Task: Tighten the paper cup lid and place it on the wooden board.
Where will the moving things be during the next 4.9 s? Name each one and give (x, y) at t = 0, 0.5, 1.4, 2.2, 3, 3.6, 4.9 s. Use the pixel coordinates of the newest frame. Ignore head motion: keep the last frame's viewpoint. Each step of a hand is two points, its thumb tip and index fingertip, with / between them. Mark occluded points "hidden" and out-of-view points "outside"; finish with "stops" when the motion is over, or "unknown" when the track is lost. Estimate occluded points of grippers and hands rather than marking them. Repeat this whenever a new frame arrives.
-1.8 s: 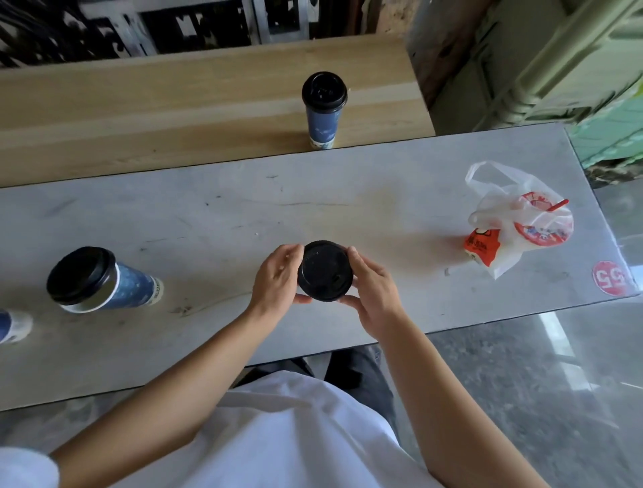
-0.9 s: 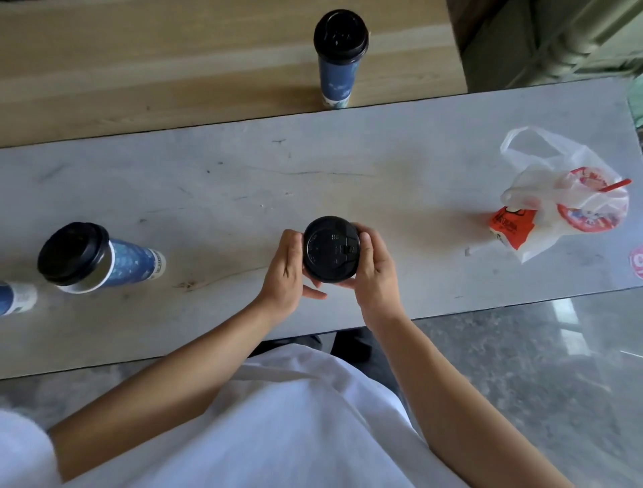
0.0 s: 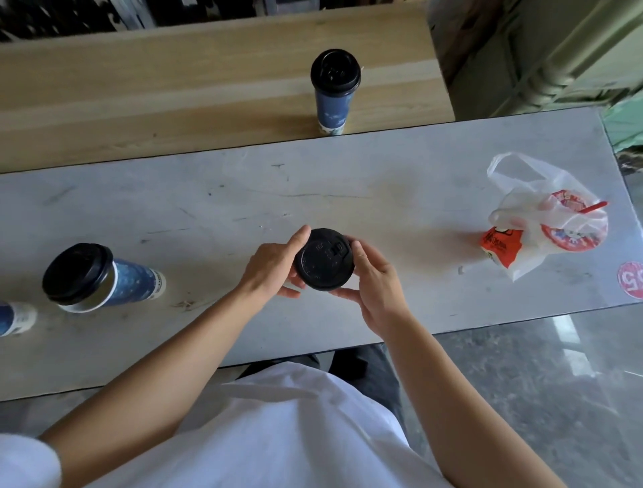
blue paper cup with black lid: (325, 260) (326, 252) (295, 243) (206, 196) (210, 134) (184, 124) (190, 99)
left hand: (305, 226)/(310, 259) (301, 228)/(296, 250) (296, 217)/(296, 224) (239, 260)/(216, 251) (239, 258)/(208, 255) stops
right hand: (353, 243)/(335, 238) (351, 240)/(336, 237) (295, 286)/(300, 229) (259, 214)/(246, 178) (239, 119)/(228, 117) (237, 110)/(212, 103) (208, 132)/(216, 87)

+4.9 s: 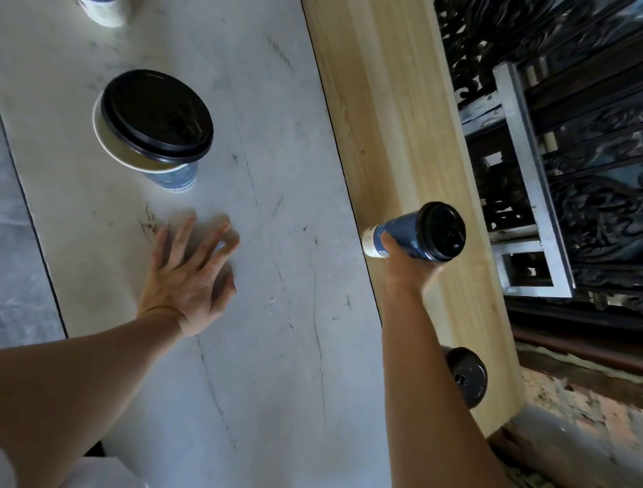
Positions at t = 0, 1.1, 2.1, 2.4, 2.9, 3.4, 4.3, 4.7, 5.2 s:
blue paper cup with black lid: (155, 131) (155, 131) (155, 131) (161, 127) (156, 117) (158, 109) (159, 123) (163, 127) (160, 135)
left hand: (229, 279)/(229, 239) (228, 277)/(233, 236) (127, 28)/(137, 54) (139, 75)/(165, 81) (152, 54)/(156, 70) (153, 31)/(164, 63) (96, 102)/(165, 99) (152, 174)/(190, 106) (154, 179)/(197, 113)
right hand: (378, 232)/(427, 233) (229, 396)/(261, 363) (181, 165)/(208, 191) (164, 140)/(201, 147) (185, 138)/(188, 131) (206, 121)/(214, 114) (115, 107)/(173, 90) (136, 138)/(191, 74) (137, 150)/(179, 85)

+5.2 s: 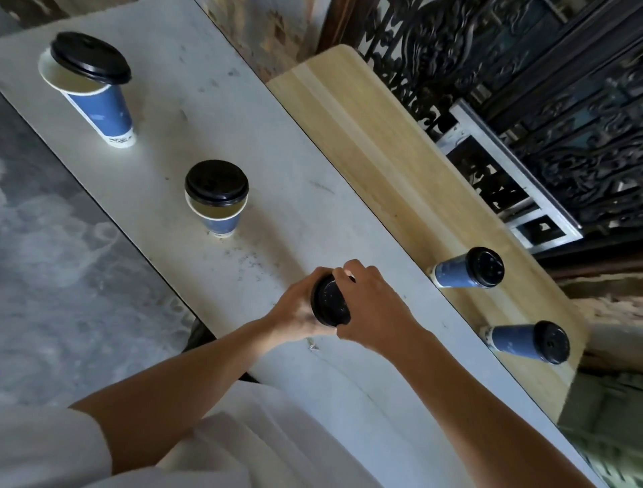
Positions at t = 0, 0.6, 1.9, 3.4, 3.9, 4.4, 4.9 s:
blue paper cup with black lid: (331, 300) (336, 298) (333, 314) (337, 313) (336, 313) (336, 316) (411, 282)
left hand: (346, 328)/(342, 276) (325, 269)/(340, 277) (311, 283)/(324, 290) (321, 272)/(321, 285) (317, 273)/(324, 283) (315, 272)/(320, 294) (291, 278)/(275, 252)
right hand: (341, 321)/(336, 271) (346, 291)/(350, 273) (355, 316)/(341, 303) (362, 301)/(344, 295) (358, 303)/(344, 298) (305, 349)/(330, 302) (390, 289)/(406, 266)

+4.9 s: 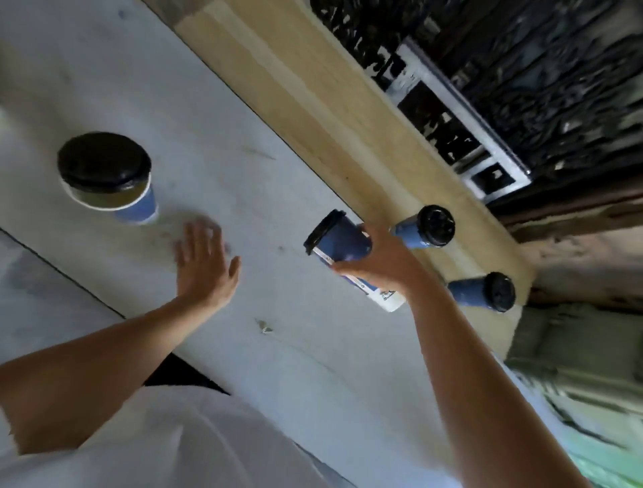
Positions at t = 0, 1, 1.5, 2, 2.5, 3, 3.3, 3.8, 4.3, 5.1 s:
blue paper cup with black lid: (353, 259) (366, 168) (367, 151) (366, 157) (360, 162) stops
blue paper cup with black lid: (109, 177) (109, 177) (109, 177) (109, 177) (109, 177) (109, 177) (109, 177) (109, 177) (105, 192) (120, 188)
left hand: (235, 262)/(213, 235) (244, 260)/(221, 232) (246, 263)/(220, 234) (246, 263)/(218, 235) (246, 263)/(219, 232) (219, 280)/(219, 252) (128, 310)/(123, 305) (50, 124)/(59, 132) (86, 141)/(108, 150) (92, 133)/(119, 150)
right hand: (334, 266)/(352, 238) (368, 176)/(355, 154) (349, 158)/(373, 133) (345, 156)/(376, 160) (336, 183)/(372, 176) (291, 276)/(294, 266) (225, 244)/(222, 240) (157, 203)/(174, 200) (101, 171)/(109, 173) (145, 185)/(128, 171)

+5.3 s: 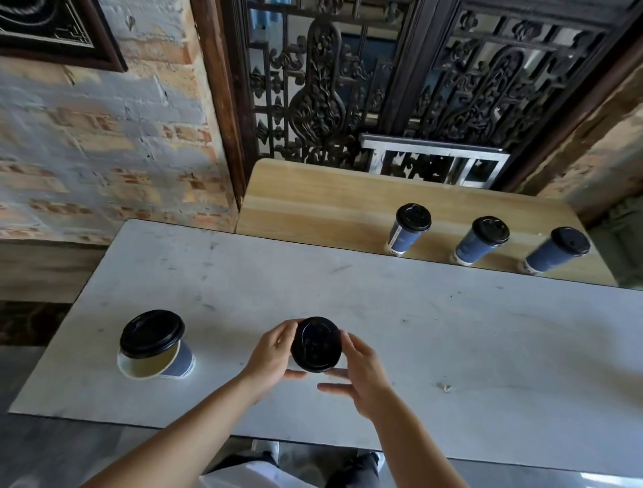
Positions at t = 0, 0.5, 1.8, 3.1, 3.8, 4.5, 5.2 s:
blue paper cup with black lid: (316, 344) (320, 339) (308, 354) (305, 363) (304, 366) (298, 372) (298, 365)
left hand: (294, 320)/(313, 321) (299, 315)/(315, 309) (283, 331)/(288, 343) (278, 341)/(285, 351) (278, 346)/(292, 337) (278, 340)/(284, 355) (281, 335)/(289, 347)
right hand: (341, 331)/(325, 331) (338, 332)/(326, 322) (332, 343)/(315, 338) (332, 347)/(314, 346) (331, 353)/(316, 349) (323, 354)/(309, 357) (321, 350)/(307, 349)

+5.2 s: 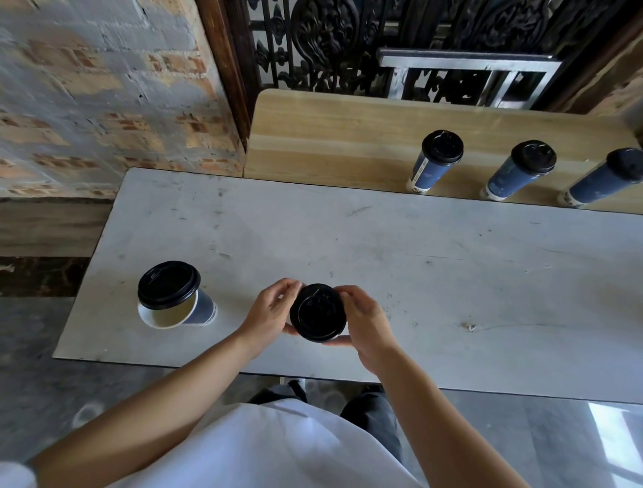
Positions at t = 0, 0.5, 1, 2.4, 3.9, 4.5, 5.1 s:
blue paper cup with black lid: (318, 312) (329, 309) (415, 289) (353, 142) (350, 156) stops
left hand: (299, 283)/(308, 294) (306, 281)/(326, 295) (379, 258)/(397, 280) (313, 264)/(282, 256) (313, 262)/(286, 255) (316, 330)/(314, 337) (116, 345)/(148, 347)
right hand: (342, 296)/(327, 296) (352, 292)/(336, 293) (418, 310)/(394, 260) (354, 146)/(346, 140) (338, 206)/(333, 201) (408, 334)/(403, 325) (246, 297)/(262, 304)

